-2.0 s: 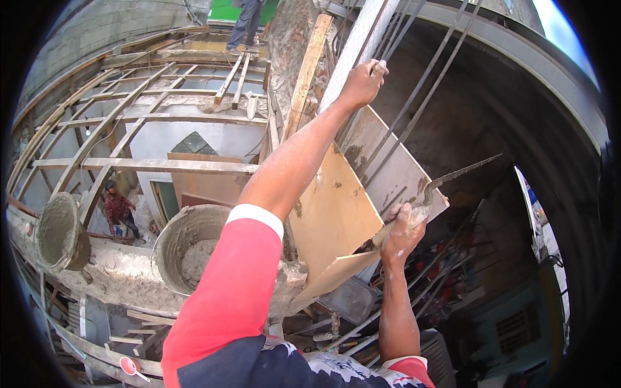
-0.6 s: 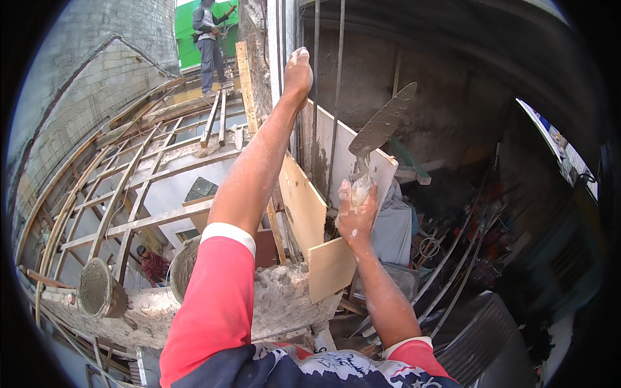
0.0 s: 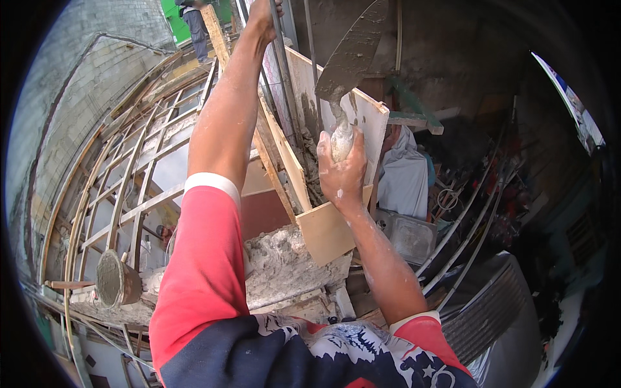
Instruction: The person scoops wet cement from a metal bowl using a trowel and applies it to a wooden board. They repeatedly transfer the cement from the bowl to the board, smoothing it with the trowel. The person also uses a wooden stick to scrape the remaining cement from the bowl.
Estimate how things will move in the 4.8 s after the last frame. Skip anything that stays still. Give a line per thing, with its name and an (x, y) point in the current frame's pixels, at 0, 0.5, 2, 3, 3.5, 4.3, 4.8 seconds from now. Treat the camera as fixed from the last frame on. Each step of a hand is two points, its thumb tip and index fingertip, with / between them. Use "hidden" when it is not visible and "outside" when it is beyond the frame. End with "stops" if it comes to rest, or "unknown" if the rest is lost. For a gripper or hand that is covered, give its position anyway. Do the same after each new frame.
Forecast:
wooden-handled metal trowel: (343, 73) (339, 76) (380, 88) (383, 85) (269, 228) (275, 281) (237, 196)
white cement-coated bucket: (173, 248) (173, 248) (173, 248) (173, 248) (189, 268) (180, 272) (190, 255)
left hand: outside/(277, 0) (233, 2)/(248, 7) outside (179, 251)/(170, 248) (207, 262)/(202, 241) (210, 271)/(206, 247) (188, 258)/(196, 247)
right hand: (320, 138)/(338, 127) (321, 133)/(340, 124) (348, 138)/(363, 131) (358, 137)/(368, 126) (301, 251)/(307, 231) (287, 292)/(295, 278) (255, 205)/(281, 217)

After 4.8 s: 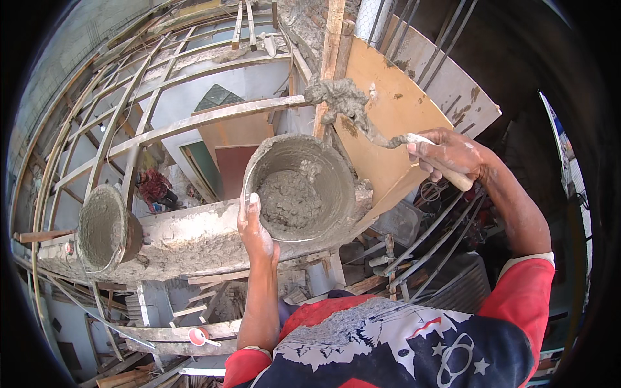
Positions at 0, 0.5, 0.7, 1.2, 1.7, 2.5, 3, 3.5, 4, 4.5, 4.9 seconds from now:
wooden-handled metal trowel: (374, 131) (433, 51) (377, 171) (355, 212) (337, 219) (403, 17) (349, 144) (346, 199) (357, 222) (334, 230) (396, 95)
white cement-coated bucket: (298, 190) (303, 190) (320, 194) (322, 207) (314, 192) (312, 190) (314, 194) (325, 200) (336, 211) (324, 198) (313, 190)
left hand: (252, 198)/(256, 186) (271, 201)/(262, 179) (296, 203)/(283, 177) (316, 224)/(307, 188) (263, 194)/(273, 179) (265, 194)/(267, 179) (278, 185)/(277, 170) (310, 207)/(298, 180) (334, 228)/(334, 198) (271, 196)/(282, 182) (256, 193)/(265, 180)
right hand: (410, 145)/(418, 162) (456, 69)/(459, 85) (426, 176)/(432, 164) (381, 222)/(379, 207) (369, 235)/(379, 236) (422, 23)/(416, 41) (399, 183)/(402, 162) (389, 214)/(384, 202) (382, 232)/(385, 222) (362, 248)/(379, 257) (427, 113)/(425, 137)

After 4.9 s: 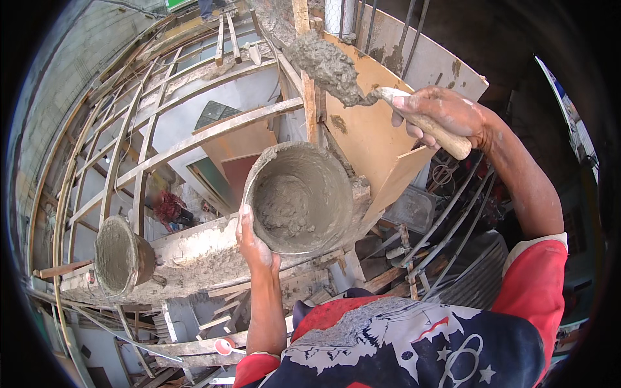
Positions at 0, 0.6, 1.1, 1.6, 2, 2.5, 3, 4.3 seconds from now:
wooden-handled metal trowel: (357, 89) (480, 55) (446, 231) (367, 207) (348, 206) (352, 227) (341, 216) (334, 193)
white cement-coated bucket: (297, 199) (299, 198) (304, 194) (334, 201) (331, 201) (325, 211) (309, 199) (321, 205)
left hand: (243, 210)/(252, 195) (252, 207)/(254, 195) (274, 205)/(266, 195) (317, 224)/(295, 202) (325, 224)/(304, 198) (332, 233)/(325, 206) (266, 216)/(264, 195) (290, 212)/(282, 190)
right hand: (392, 101)/(399, 127) (506, 72)/(478, 86) (475, 260)/(463, 255) (408, 240)/(399, 213) (396, 216)/(382, 195) (377, 238)/(382, 232) (399, 227)/(396, 246) (390, 216)/(374, 193)

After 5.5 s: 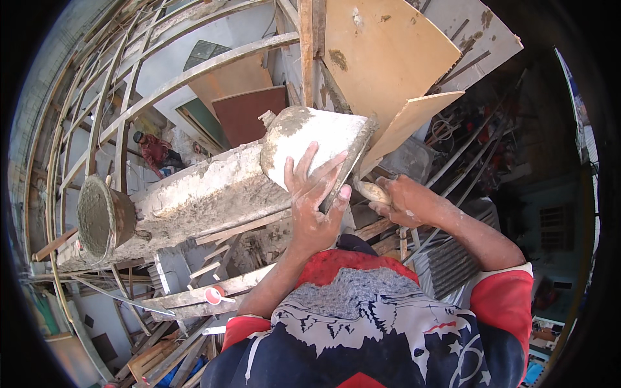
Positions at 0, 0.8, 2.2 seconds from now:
wooden-handled metal trowel: (363, 186) (399, 107) (322, 85)
white cement-coated bucket: (315, 155) (289, 146) (89, 224)
left hand: (347, 189)/(345, 166) (228, 157)/(234, 137) (80, 263)/(81, 265)
right hand: (377, 205)/(381, 189) (484, 168)/(442, 180) (359, 162)/(351, 143)

